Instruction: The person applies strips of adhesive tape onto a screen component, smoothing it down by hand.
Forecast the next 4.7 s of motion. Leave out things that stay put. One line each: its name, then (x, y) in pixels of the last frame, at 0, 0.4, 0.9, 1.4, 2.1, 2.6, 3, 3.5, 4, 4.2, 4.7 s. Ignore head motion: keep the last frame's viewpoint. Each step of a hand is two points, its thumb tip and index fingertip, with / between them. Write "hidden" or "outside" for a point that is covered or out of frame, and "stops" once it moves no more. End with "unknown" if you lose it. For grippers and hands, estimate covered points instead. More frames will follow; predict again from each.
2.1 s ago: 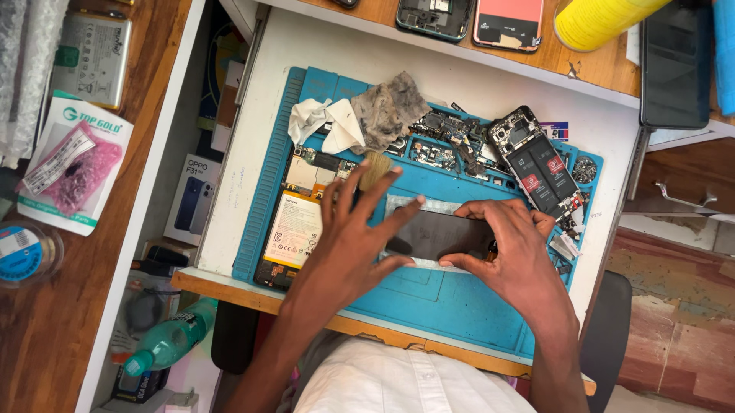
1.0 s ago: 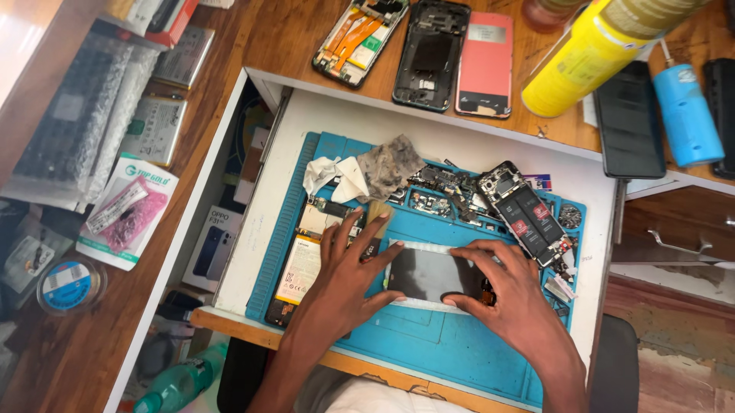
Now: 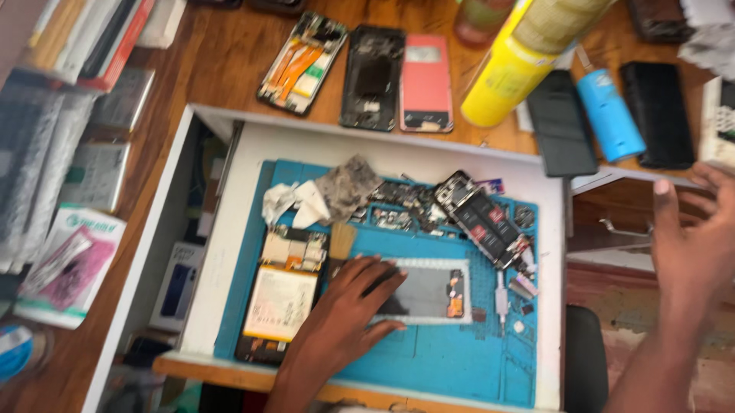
yellow spray can: (528, 53) (528, 53) (528, 53) (528, 53) (528, 53) (681, 19) outside (482, 71) stops
roll of white adhesive tape: hidden hidden hidden hidden hidden (527, 14) (545, 5) outside outside outside (444, 253)
left hand: (398, 330)/(403, 275) (397, 314)/(399, 255) (393, 320)/(406, 255) (393, 322)/(400, 257) (398, 318)/(403, 254) (401, 317)/(403, 252) (399, 316)/(401, 252) (401, 318)/(401, 253) (400, 319)/(400, 253) (399, 318)/(401, 253) (411, 273)/(404, 215)
right hand: (657, 178)/(702, 161) (613, 184)/(671, 162) (551, 227)/(569, 202) (479, 251)/(510, 205) (497, 54)/outside (722, 2)/outside (490, 44)/outside (542, 3)/outside outside outside (474, 285)/(472, 278)

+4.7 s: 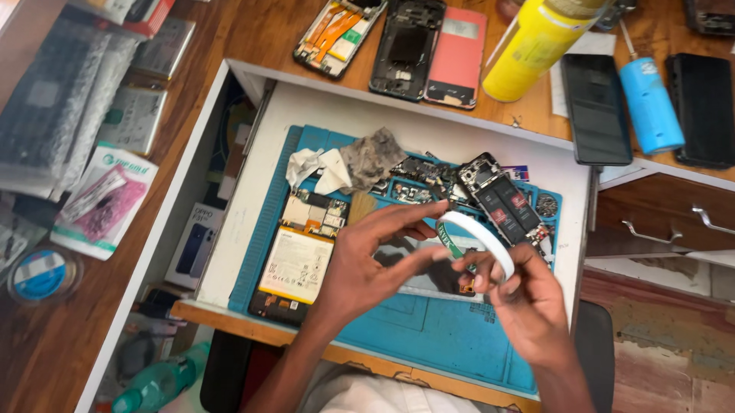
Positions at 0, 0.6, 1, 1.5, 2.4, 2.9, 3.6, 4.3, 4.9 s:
roll of white adhesive tape: (473, 247) (454, 312) (448, 300) (446, 318) (475, 286) (489, 318) (476, 298) (469, 278) (463, 275)
small razor blade: hidden hidden hidden hidden (557, 273) (576, 281) (491, 305) stops
left hand: (442, 257)/(441, 201) (432, 277)/(442, 232) (431, 297)/(437, 269) (432, 274)/(435, 265) (477, 317)/(475, 276) (485, 350)/(497, 298) (481, 337)/(483, 297) (476, 315)/(478, 285) (461, 309)/(475, 287)
right hand: (501, 280)/(498, 274) (460, 283)/(444, 263) (455, 276)/(444, 256) (445, 291)/(436, 275) (563, 281)/(570, 269) (589, 293)/(588, 282) (508, 311)/(496, 298) (503, 316)/(506, 295) (498, 316)/(498, 299)

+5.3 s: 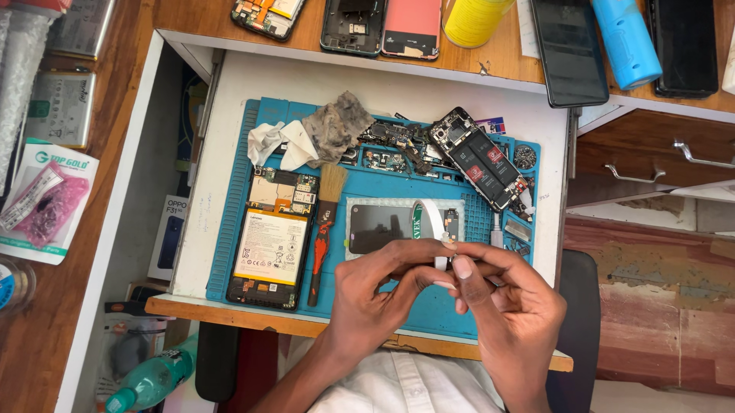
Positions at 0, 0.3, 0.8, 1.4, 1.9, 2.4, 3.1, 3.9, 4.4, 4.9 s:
roll of white adhesive tape: (431, 233) (432, 233) (426, 232) (440, 217) (431, 262) (413, 291) (397, 300) (398, 308) (478, 311) (477, 309)
small razor blade: (451, 248) (453, 248) (451, 255) (463, 243) (448, 265) (422, 278) (430, 278) (430, 286) (463, 297) (457, 287)
left hand: (426, 265)/(441, 245) (431, 264)/(443, 246) (432, 264)/(444, 238) (447, 259)/(439, 201) (435, 281)/(427, 242) (410, 305)/(407, 287) (392, 289)/(388, 275) (380, 262)/(374, 250) (430, 295)/(429, 278) (432, 292)/(417, 283)
right hand: (460, 266)/(457, 247) (460, 263)/(459, 244) (461, 264)/(465, 244) (472, 250)/(477, 222) (465, 280)/(457, 253) (437, 295)/(431, 273) (433, 281)/(420, 277) (429, 295)/(419, 293) (477, 295)/(466, 284) (472, 290)/(462, 278)

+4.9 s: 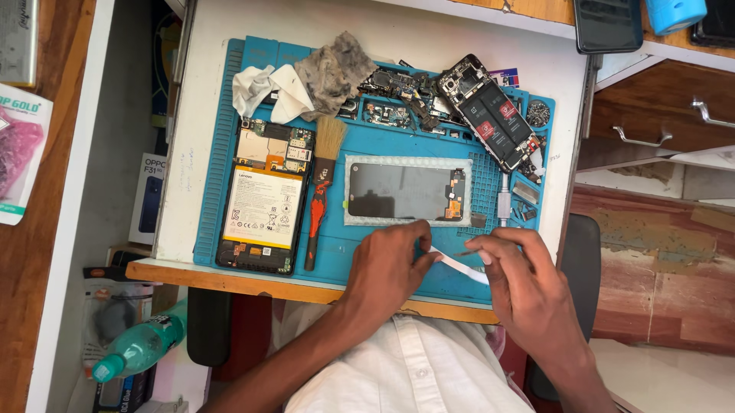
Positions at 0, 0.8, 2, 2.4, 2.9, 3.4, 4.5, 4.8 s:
roll of white adhesive tape: (488, 275) (479, 295) (501, 282) (442, 92) outside outside outside outside
small razor blade: (469, 252) (446, 243) (541, 224) (568, 188) (413, 24) outside hidden hidden
left hand: (439, 257)/(423, 247) (428, 255)/(425, 249) (456, 309)/(481, 300) (454, 157)/(444, 139) outside outside outside outside
right hand: (484, 256)/(474, 243) (466, 255)/(450, 242) (568, 224)/(559, 216) (598, 190)/(591, 181) (419, 61)/(410, 44) outside outside outside

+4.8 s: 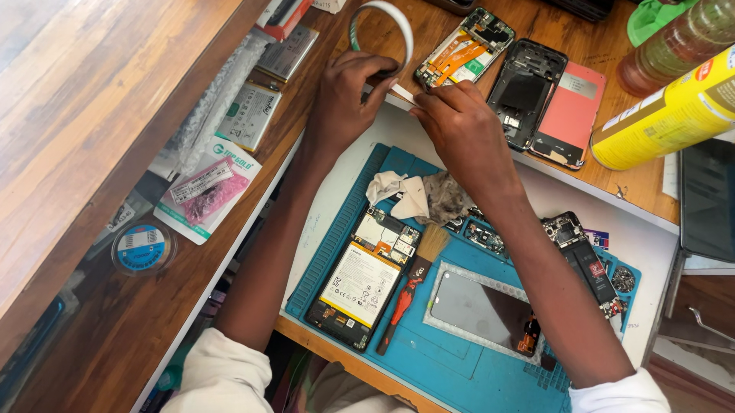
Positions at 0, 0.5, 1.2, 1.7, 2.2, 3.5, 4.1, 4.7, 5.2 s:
roll of white adhesive tape: (381, 38) (371, 44) (374, 44) (371, 41) (366, 43) (365, 44) (364, 46) (360, 42) (364, 39)
left hand: (393, 81)/(392, 66) (393, 79)/(383, 54) (393, 80)/(386, 64) (381, 73)/(385, 62) (382, 72)/(385, 65) (375, 70)/(378, 64) stops
right hand: (417, 114)/(419, 99) (435, 104)/(425, 83) (418, 87)/(410, 79) (411, 78)/(401, 74) (407, 77)/(398, 73) (405, 78)/(409, 75) (433, 70)/(421, 69) (407, 109)/(400, 106) (395, 106)/(391, 102)

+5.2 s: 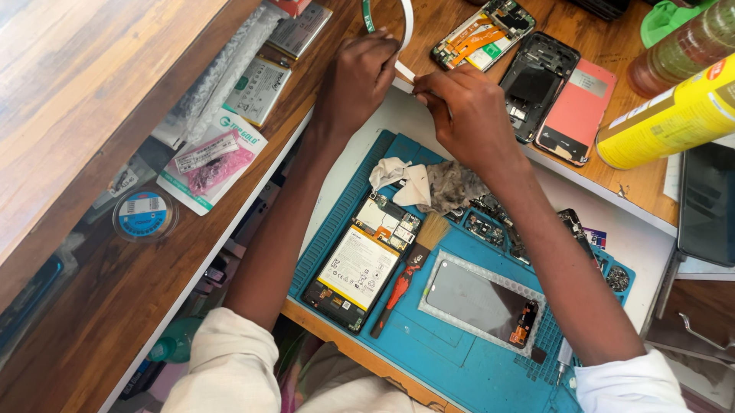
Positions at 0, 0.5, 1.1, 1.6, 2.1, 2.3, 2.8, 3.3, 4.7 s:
roll of white adhesive tape: (387, 18) (384, 19) (378, 30) (395, 11) (393, 15) (390, 15) (389, 14) (388, 13) (377, 4)
small razor blade: hidden (428, 68) (415, 49) (404, 52) hidden hidden hidden hidden (431, 327)
left hand: (393, 57)/(395, 44) (401, 59)/(396, 43) (400, 54)/(395, 44) (397, 47)/(401, 38) (398, 49)/(400, 41) (392, 50)/(400, 35) (388, 47)/(399, 32) (391, 45)/(397, 34) (398, 42)/(391, 31)
right hand: (417, 89)/(413, 83) (426, 71)/(432, 58) (417, 55)/(421, 49) (408, 57)/(414, 49) (400, 55)/(411, 49) (398, 56)/(406, 51) (394, 51)/(401, 61) (394, 51)/(397, 56) (444, 319)/(450, 308)

